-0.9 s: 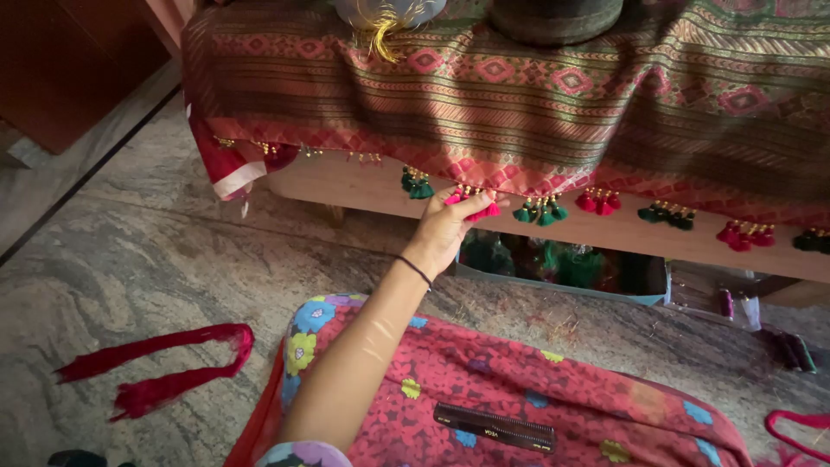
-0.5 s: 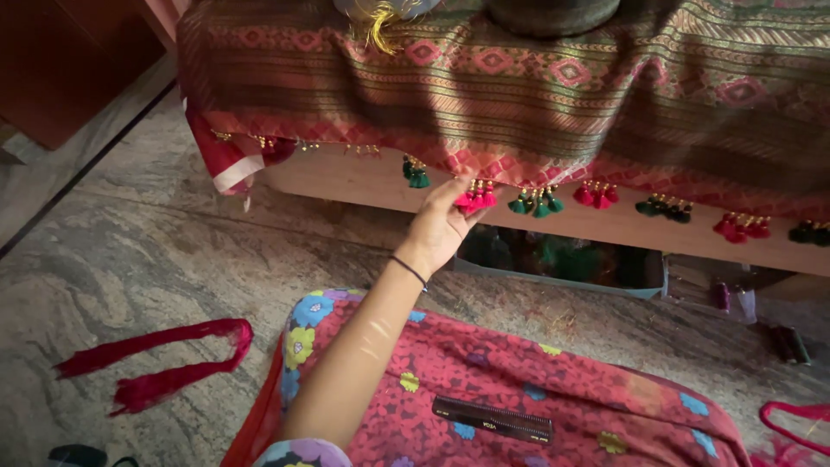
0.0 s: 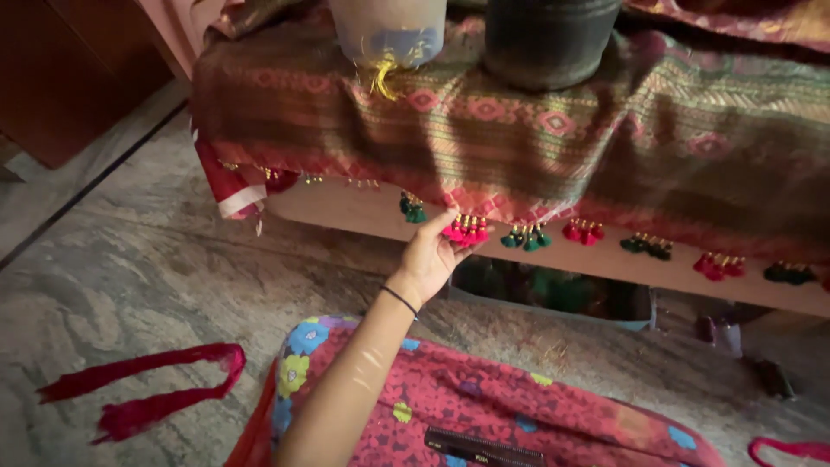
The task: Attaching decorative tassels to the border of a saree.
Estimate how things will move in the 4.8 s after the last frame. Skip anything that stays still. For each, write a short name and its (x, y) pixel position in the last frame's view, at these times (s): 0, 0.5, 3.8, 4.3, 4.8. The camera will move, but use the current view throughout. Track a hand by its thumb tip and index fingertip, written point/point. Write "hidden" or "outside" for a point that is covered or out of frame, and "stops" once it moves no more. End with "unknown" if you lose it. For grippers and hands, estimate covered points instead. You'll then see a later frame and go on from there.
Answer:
brown and pink patterned saree with tassels: (512, 136) (512, 121) (473, 118) (454, 115) (453, 141)
translucent plastic container with pink lid: (388, 29) (388, 29) outside outside outside
bundle of gold thread: (384, 78) (384, 78) (540, 57) (519, 67) (500, 75)
left hand: (451, 210)/(469, 212) (461, 237)/(458, 252) (352, 44)/(333, 45) (349, 46)/(335, 41) (344, 37)/(343, 12)

